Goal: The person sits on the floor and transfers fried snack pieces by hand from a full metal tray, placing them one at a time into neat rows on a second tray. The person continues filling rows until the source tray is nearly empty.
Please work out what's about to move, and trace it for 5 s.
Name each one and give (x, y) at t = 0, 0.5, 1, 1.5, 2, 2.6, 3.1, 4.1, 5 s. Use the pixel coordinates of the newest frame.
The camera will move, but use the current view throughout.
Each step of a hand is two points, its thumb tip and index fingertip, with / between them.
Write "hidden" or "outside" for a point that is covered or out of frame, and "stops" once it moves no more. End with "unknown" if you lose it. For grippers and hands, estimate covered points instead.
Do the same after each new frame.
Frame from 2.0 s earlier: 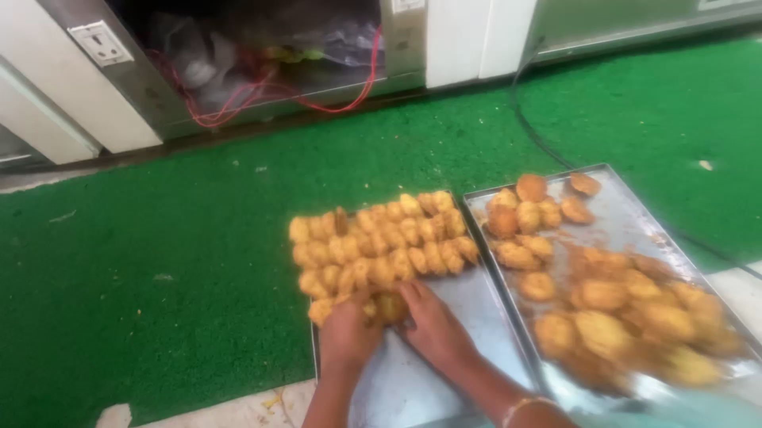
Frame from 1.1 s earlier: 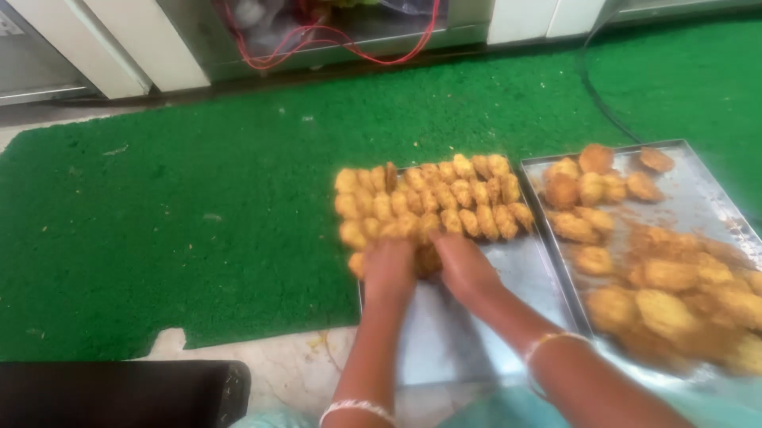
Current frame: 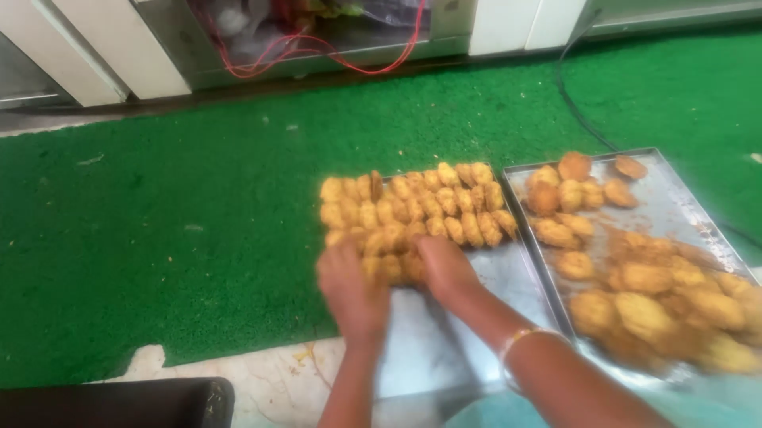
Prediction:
golden fried snack piece: (374, 269) (385, 273) (393, 277) (401, 280) stops
left hand: (381, 260)/(356, 233) (414, 276)/(414, 262) (441, 260)/(436, 250) (641, 273)/(646, 253) (690, 329)/(686, 290) outside/(721, 318) (715, 342)/(688, 320) (697, 296)/(660, 263) (648, 310)/(635, 285)
right hand: (418, 247)/(413, 248) (430, 247)/(424, 254) (517, 240)/(514, 233) (700, 275)/(692, 244) (721, 296)/(712, 262) (715, 285)/(718, 266) (731, 318)/(706, 272) (696, 270)/(708, 236) (744, 297)/(730, 237)

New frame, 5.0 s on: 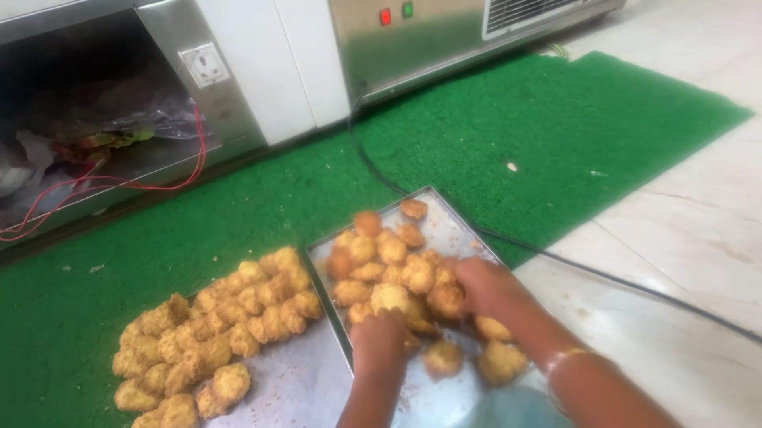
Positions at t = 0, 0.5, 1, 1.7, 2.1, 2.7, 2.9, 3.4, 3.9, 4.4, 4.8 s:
small yellow fried snack piece: hidden hidden (367, 320) (282, 363) (258, 370) (217, 381) (215, 383) (223, 386) stops
browned fried snack piece: hidden hidden hidden (317, 366) (288, 348) (274, 354) (271, 357) (264, 361) (254, 367) (244, 372) (244, 372)
left hand: (410, 348)/(395, 329) (445, 334)/(443, 303) (375, 325)/(373, 309) (286, 377)/(273, 357) (226, 380)/(225, 360) (199, 392)/(190, 372) (201, 402)/(187, 378) (195, 408)/(190, 377) (249, 413)/(209, 351) (370, 368)/(344, 295) (428, 352)/(405, 287)
right hand: (463, 312)/(443, 262) (456, 286)/(427, 253) (391, 283)/(385, 245) (287, 380)/(288, 359) (242, 370)/(250, 336) (230, 383)/(211, 355) (226, 391)/(206, 366) (216, 397)/(202, 368) (249, 362)/(243, 341) (396, 296)/(386, 281) (435, 297)/(430, 252)

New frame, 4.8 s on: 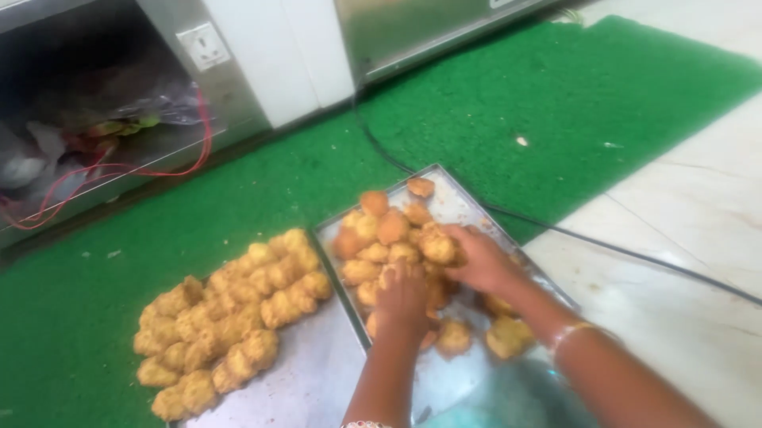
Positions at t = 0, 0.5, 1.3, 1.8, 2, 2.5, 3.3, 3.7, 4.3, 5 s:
golden fried snack piece: hidden (375, 277) (355, 279) (320, 301) (300, 314) (255, 343) (256, 347) (254, 338) stops
pale yellow flat snack piece: (398, 278) (398, 278) (376, 296) (305, 326) (287, 341) (274, 338) (275, 340) (279, 334) stops
left hand: (439, 326)/(416, 264) (414, 300)/(377, 262) (370, 292)/(354, 290) (282, 313)/(283, 321) (244, 346)/(248, 335) (238, 368)/(221, 345) (232, 391)/(216, 357) (271, 399)/(246, 381) outside/(243, 386) outside/(246, 384)
right hand: (446, 273)/(441, 229) (437, 270)/(425, 225) (375, 316)/(345, 268) (302, 356)/(275, 305) (270, 380)/(257, 324) (251, 376)/(253, 339) (264, 369)/(261, 334) (277, 397)/(282, 341) (343, 381)/(302, 348) outside/(298, 354)

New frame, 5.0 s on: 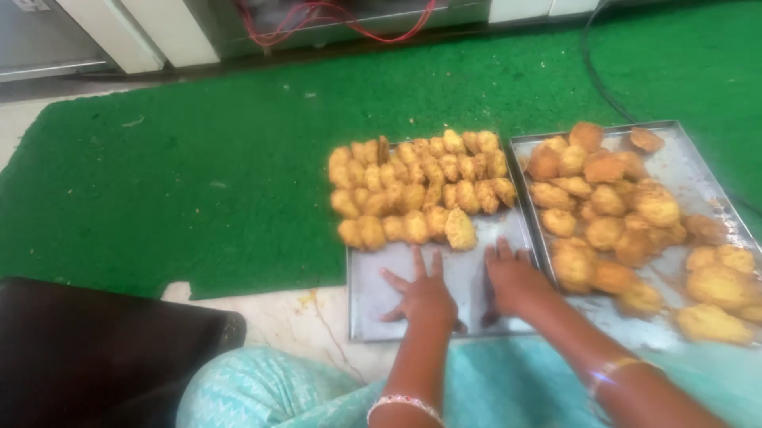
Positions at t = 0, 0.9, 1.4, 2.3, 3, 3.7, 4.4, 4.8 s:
rough golden snack piece: hidden hidden hidden (666, 214) (658, 201) (516, 213) (481, 204) (481, 203)
round golden snack piece: hidden hidden hidden (628, 208) (622, 203) (453, 234) (455, 238) (464, 236)
left hand: (466, 332)/(435, 249) (449, 326)/(444, 246) (445, 296)/(448, 258) (656, 261)/(643, 207) (632, 220)/(637, 194) (459, 233)/(458, 232) (463, 234)/(473, 228) (468, 231)/(484, 234)
right hand: (489, 324)/(489, 245) (492, 328)/(483, 257) (489, 267)/(505, 263) (671, 232)/(684, 196) (653, 211)/(682, 175) (510, 226)/(504, 193) (476, 210)/(482, 184) (477, 209)/(482, 190)

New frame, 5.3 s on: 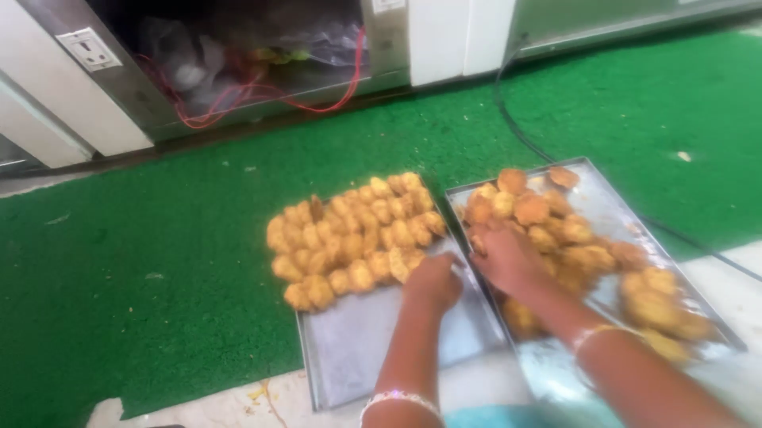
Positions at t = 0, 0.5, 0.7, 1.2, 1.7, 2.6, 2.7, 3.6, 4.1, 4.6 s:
round golden snack piece: (414, 283) (427, 272) (427, 272) (427, 272) (427, 272) hidden hidden hidden hidden hidden
golden fried snack piece: hidden hidden hidden hidden (541, 262) (415, 249) (412, 254) (421, 263) (425, 263) (430, 262)
round fried snack piece: hidden hidden hidden hidden (571, 256) (440, 253) (435, 256) (436, 259) (442, 257) (442, 257)
left hand: (453, 279)/(459, 267) (544, 300)/(543, 251) (548, 294)/(542, 261) (549, 297)/(545, 262) (570, 298)/(560, 271) (434, 259)/(430, 248) (428, 266)/(423, 249) (433, 278)/(426, 250) (458, 276)/(424, 224) (529, 278)/(515, 232)
right hand: (472, 257)/(470, 236) (576, 280)/(564, 237) (589, 281)/(564, 237) (586, 288)/(569, 251) (587, 264)/(576, 253) (454, 272)/(448, 233) (443, 277)/(441, 240) (450, 255)/(446, 240) (465, 247)/(462, 242) (571, 242)/(568, 237)

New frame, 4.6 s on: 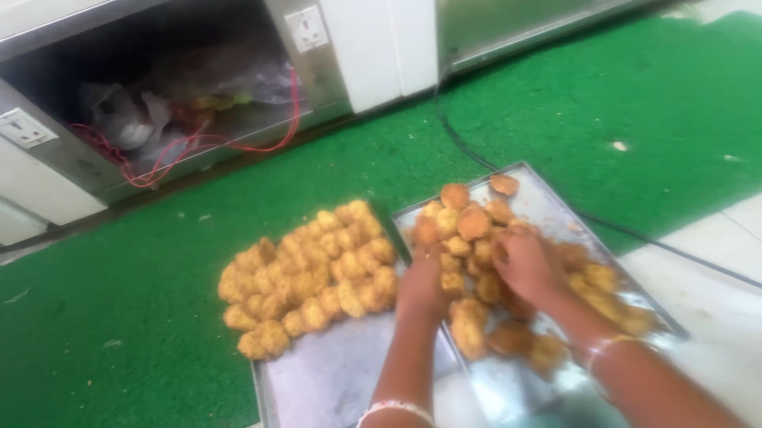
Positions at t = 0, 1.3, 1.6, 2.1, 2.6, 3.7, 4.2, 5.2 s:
small golden snack piece: hidden (514, 239) (431, 264) (400, 280) (402, 274) stops
golden brown snack piece: hidden hidden hidden hidden hidden (497, 280) (500, 281) (318, 345)
dark brown snack piece: hidden hidden hidden hidden hidden (528, 278) (528, 286) (325, 344)
left hand: (460, 297)/(444, 253) (529, 271)/(499, 233) (443, 277)/(424, 260) (386, 287)/(384, 270) (384, 295)/(379, 268) (491, 305)/(501, 278) (522, 321)/(512, 292) (329, 368)/(313, 340)
right hand: (499, 254)/(498, 249) (518, 238)/(516, 226) (449, 258)/(449, 254) (410, 290)/(399, 270) (411, 285)/(400, 263) (542, 293)/(529, 255) (538, 295)/(529, 272) (317, 352)/(315, 337)

